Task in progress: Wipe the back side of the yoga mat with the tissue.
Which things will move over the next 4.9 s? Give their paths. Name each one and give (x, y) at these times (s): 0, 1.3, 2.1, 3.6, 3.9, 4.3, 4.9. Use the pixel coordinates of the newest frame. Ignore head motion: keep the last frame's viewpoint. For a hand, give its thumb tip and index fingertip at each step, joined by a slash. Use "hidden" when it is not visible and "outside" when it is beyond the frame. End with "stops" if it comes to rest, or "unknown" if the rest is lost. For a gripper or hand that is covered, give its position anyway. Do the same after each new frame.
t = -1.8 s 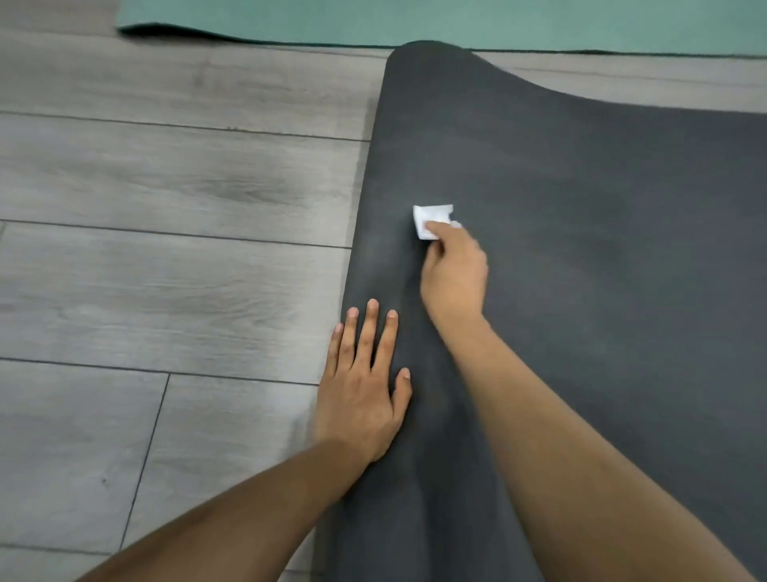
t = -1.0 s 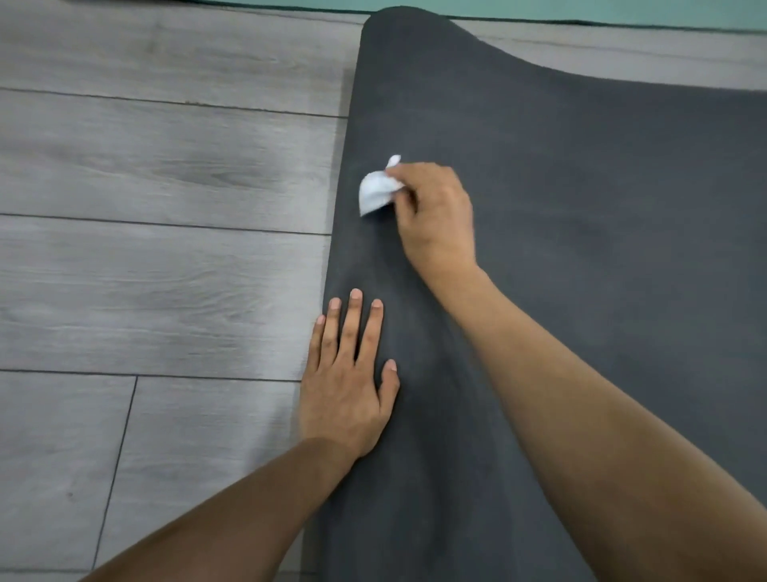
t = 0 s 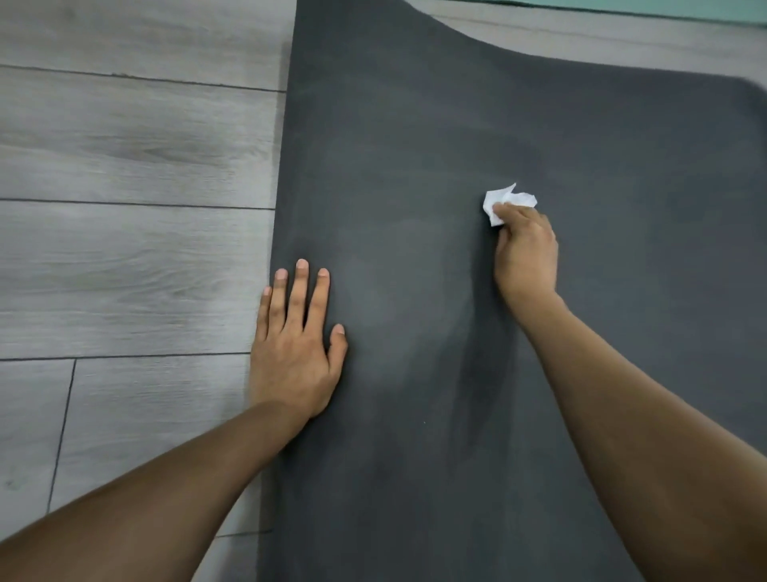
white tissue: (507, 203) (436, 229) (414, 249) (281, 285) (517, 278) (244, 315) (507, 287)
left hand: (332, 325)/(316, 273) (331, 386)/(317, 327) (332, 384)/(315, 328) (308, 432)/(301, 371) (308, 426)/(302, 368) (299, 435)/(284, 394) (304, 439)/(286, 411)
right hand: (515, 236)/(500, 221) (441, 250)/(426, 236) (413, 276)/(403, 260) (304, 310)/(286, 299) (532, 319)/(512, 296) (265, 337)/(242, 319) (513, 324)/(501, 305)

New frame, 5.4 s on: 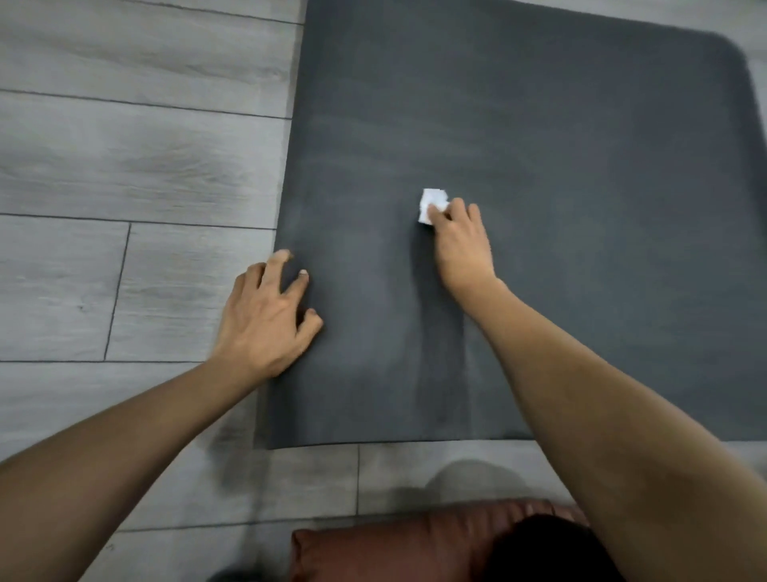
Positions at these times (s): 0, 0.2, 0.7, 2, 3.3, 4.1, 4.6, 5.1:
white tissue: (433, 204) (508, 209) (355, 223) (328, 242) (465, 244) (497, 265) (351, 302) (458, 291)
left hand: (309, 308)/(294, 283) (301, 329)/(288, 292) (306, 342)/(298, 302) (300, 351)/(300, 304) (291, 372)/(303, 366) (303, 434)/(294, 383) (296, 429)/(294, 375) (307, 419)/(299, 368)
right hand: (450, 233)/(439, 209) (519, 240)/(507, 228) (368, 252)/(361, 239) (340, 268)/(327, 253) (491, 269)/(480, 256) (518, 293)/(505, 278) (356, 328)/(344, 315) (451, 314)/(439, 307)

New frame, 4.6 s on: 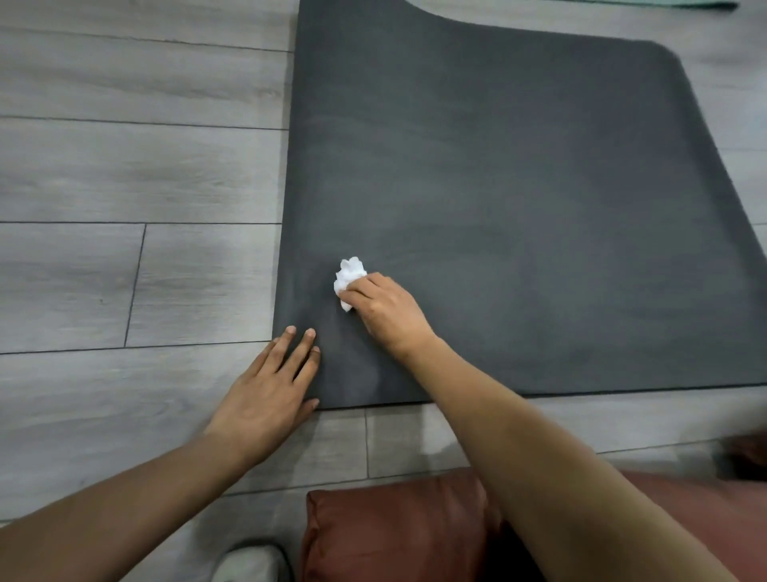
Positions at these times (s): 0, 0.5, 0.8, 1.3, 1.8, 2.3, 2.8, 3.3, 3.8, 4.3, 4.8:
white tissue: (350, 280) (446, 265) (369, 290) (382, 293) (308, 264) (281, 346) (288, 390) (442, 304) (481, 269) (363, 303) (329, 344)
left hand: (306, 402)/(302, 352) (316, 390)/(306, 345) (303, 399)/(298, 349) (303, 410)/(293, 374) (281, 406)/(284, 387) (271, 404)/(274, 392) (271, 413)/(250, 384) (283, 387)/(287, 366) (282, 383)/(287, 366) (280, 386)/(282, 362) (276, 393)/(282, 371)
right hand: (357, 302)/(344, 293) (441, 286)/(430, 282) (378, 313)/(367, 306) (387, 314)/(371, 304) (312, 280)/(304, 278) (285, 363)/(277, 361) (289, 405)/(279, 399) (443, 326)/(428, 313) (476, 298)/(468, 279) (376, 323)/(360, 315) (341, 367)/(327, 355)

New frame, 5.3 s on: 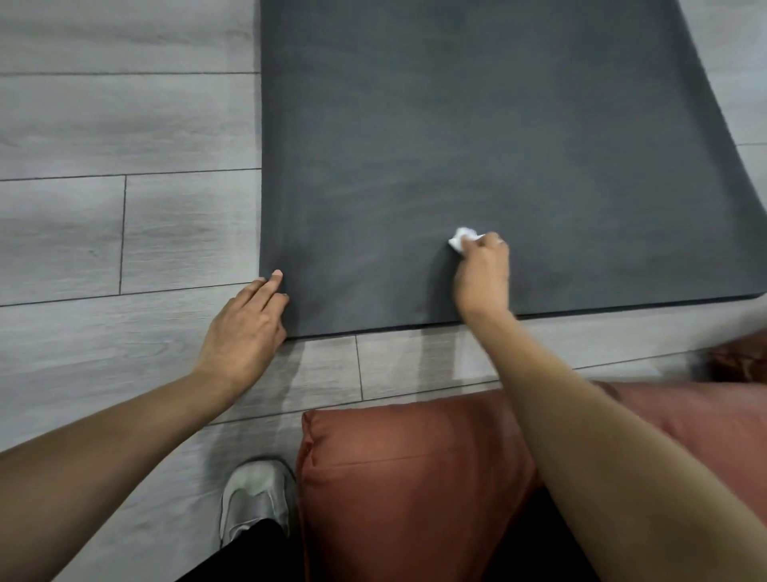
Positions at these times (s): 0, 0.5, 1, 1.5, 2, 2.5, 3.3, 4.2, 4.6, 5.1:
white tissue: (464, 240) (486, 227) (320, 292) (421, 276) (377, 281) (360, 307) (454, 227) (332, 176) (334, 239) (338, 223)
left hand: (267, 332)/(274, 306) (265, 334)/(272, 306) (265, 320)/(272, 297) (269, 318)/(276, 298) (271, 312)/(278, 296) (276, 307)/(272, 294) (293, 314)/(297, 277) (301, 309)/(292, 282) (300, 316)/(292, 290) (302, 316)/(294, 289)
right hand: (474, 261)/(462, 247) (493, 251)/(478, 249) (331, 308)/(316, 306) (437, 294)/(425, 278) (397, 297)/(388, 286) (381, 319)/(368, 312) (461, 252)/(448, 239) (351, 206)/(337, 199) (350, 244)/(342, 244) (350, 234)/(351, 228)

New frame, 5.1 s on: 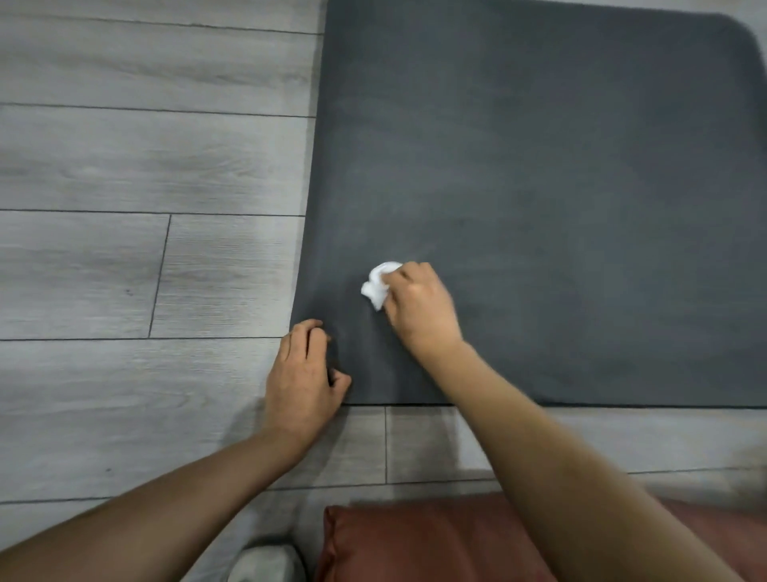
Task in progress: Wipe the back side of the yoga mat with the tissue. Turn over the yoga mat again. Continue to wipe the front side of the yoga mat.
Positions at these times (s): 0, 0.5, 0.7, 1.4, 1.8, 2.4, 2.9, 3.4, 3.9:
dark gray yoga mat: (537, 202) (537, 202) (536, 216) (629, 175) (646, 143) hidden outside (297, 214) (375, 235)
white tissue: (379, 283) (463, 239) (449, 226) (502, 115) outside hidden hidden (623, 192) outside
left hand: (330, 380)/(326, 351) (322, 323)/(307, 299) (335, 309)/(302, 309) (603, 288)/(559, 237) (719, 230)/(585, 155) unknown
right hand: (390, 295)/(392, 290) (484, 241)/(473, 217) (467, 216)/(452, 211) outside outside unknown

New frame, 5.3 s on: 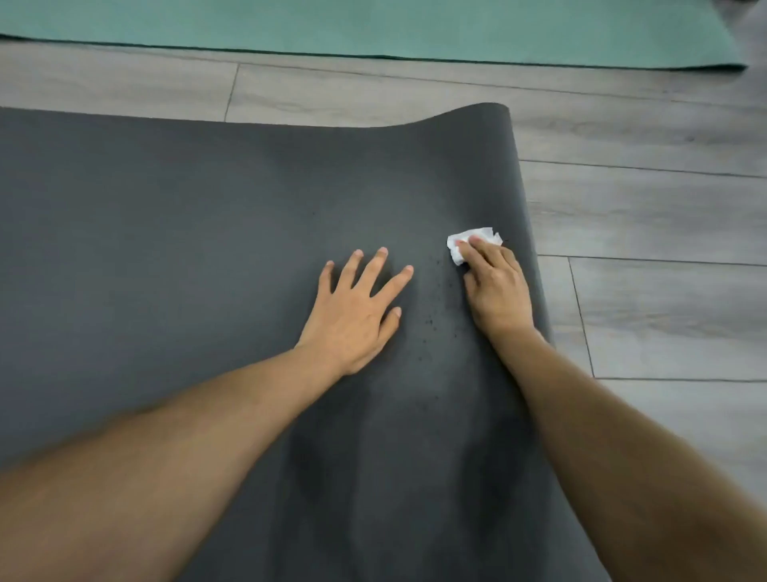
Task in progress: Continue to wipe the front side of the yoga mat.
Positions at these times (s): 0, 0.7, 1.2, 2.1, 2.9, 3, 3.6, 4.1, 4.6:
white tissue: (472, 244) (458, 135) (381, 141) (495, 140) (469, 143) (391, 145) (453, 152) (493, 160) (474, 168)
left hand: (397, 304)/(404, 261) (399, 271)/(394, 227) stops
right hand: (475, 269)/(463, 252) (477, 136)/(467, 137) (401, 154)/(394, 158) (498, 145)/(504, 153) (468, 154)/(459, 152) (397, 157)/(385, 153) (452, 161)/(445, 165) (497, 175)/(487, 178) (472, 178)/(469, 183)

